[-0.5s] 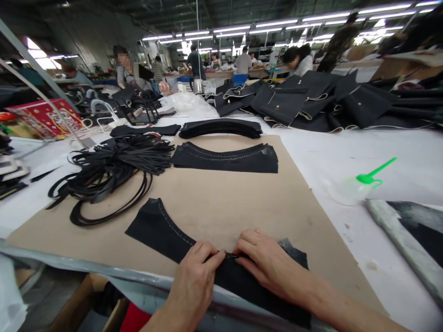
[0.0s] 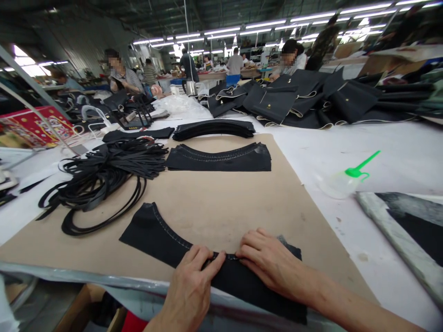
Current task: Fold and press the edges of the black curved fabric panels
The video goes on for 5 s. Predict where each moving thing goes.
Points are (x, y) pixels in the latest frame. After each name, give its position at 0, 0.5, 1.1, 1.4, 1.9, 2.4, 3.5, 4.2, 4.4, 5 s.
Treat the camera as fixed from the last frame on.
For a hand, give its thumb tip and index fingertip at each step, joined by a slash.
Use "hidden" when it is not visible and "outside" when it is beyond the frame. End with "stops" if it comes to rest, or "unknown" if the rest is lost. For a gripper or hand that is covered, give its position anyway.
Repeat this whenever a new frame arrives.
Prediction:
black curved fabric panel with folded edge: (221, 275) (219, 273) (217, 273) (215, 273) (214, 270) (209, 269) stops
left hand: (209, 267)/(227, 252) (219, 276)/(235, 256) (230, 263)/(241, 254) (237, 265)/(249, 261) (237, 274)/(254, 255) (241, 273)/(258, 257) (248, 268)/(266, 249) (262, 261)/(277, 253) (258, 269)/(276, 251) (260, 269)/(279, 249)
right hand: (243, 258)/(240, 264) (244, 258)/(245, 267) (253, 259)/(251, 261) (255, 260)/(256, 262) (266, 257)/(268, 261) (276, 257)/(268, 254) (282, 255)/(273, 251) (284, 253)/(280, 253) (288, 252)/(280, 251) (305, 254)/(282, 250)

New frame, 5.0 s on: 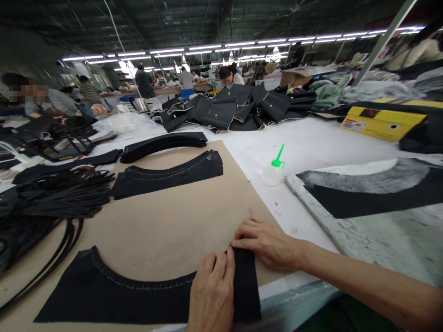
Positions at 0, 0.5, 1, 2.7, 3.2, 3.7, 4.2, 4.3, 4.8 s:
black curved fabric panel with folded edge: (159, 304) (158, 303) (158, 302) (155, 299) (137, 292) (177, 270) (161, 177) (159, 179) (166, 179)
left hand: (216, 277)/(231, 249) (221, 272)/(232, 250) (226, 271)/(236, 249) (181, 284)/(184, 265) (118, 287)/(117, 261) (90, 260)/(89, 250) (114, 183)/(105, 175) (118, 185)/(111, 177) (164, 201)/(166, 197)
right hand: (249, 246)/(232, 250) (258, 248)/(232, 240) (255, 254)/(234, 244) unknown

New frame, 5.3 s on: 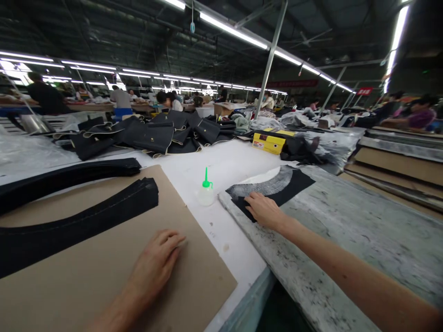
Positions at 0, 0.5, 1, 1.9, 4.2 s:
black curved fabric panel with gray glued edge: (277, 196) (278, 195) (278, 195) (277, 196) (300, 221)
left hand: (178, 245)/(186, 240) (230, 200)/(238, 190) (230, 198)/(237, 188) (245, 200)/(237, 188) (299, 260)/(269, 225)
right hand: (248, 207)/(248, 206) (251, 201)/(247, 203) (254, 197)/(252, 200) (249, 205)/(252, 207) (286, 218)/(323, 234)

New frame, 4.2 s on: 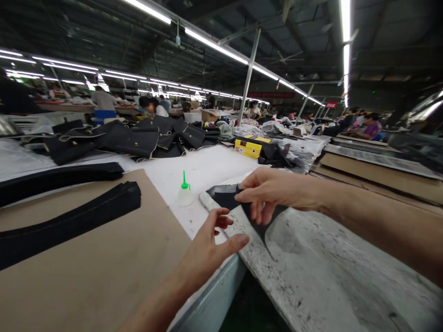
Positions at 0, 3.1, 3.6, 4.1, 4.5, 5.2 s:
black curved fabric panel with gray glued edge: (258, 210) outside stops

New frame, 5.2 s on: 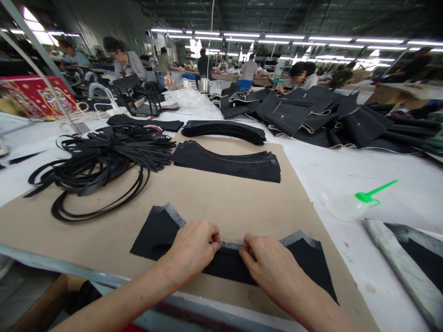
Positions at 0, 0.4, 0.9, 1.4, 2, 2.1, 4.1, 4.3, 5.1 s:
thin black strip: (230, 252) (230, 252) (231, 251) (230, 251) (238, 254) (240, 253) (228, 252) (227, 250) (243, 252)
left hand: (215, 244)/(218, 248) (216, 244)/(217, 248) (219, 246)/(217, 249) (218, 245)/(218, 248) (220, 266)/(247, 260) (219, 268)/(248, 258) unknown
right hand: (248, 247)/(248, 257) (247, 246)/(247, 257) (249, 247)/(248, 256) (247, 248)/(248, 253) (249, 251)/(252, 239) (251, 252)/(258, 244) (302, 246)/(300, 243) (303, 245)/(300, 243) unknown

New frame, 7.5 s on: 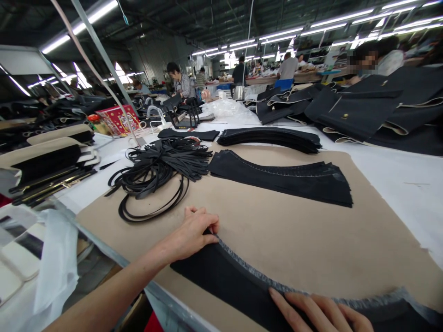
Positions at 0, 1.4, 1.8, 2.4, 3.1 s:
thin black strip: (263, 287) (266, 289) (266, 287) (247, 280) (239, 277)
left hand: (218, 240)/(213, 236) (210, 234)/(207, 234) (211, 234)/(208, 233) (211, 235)/(208, 226) (194, 233)/(205, 231)

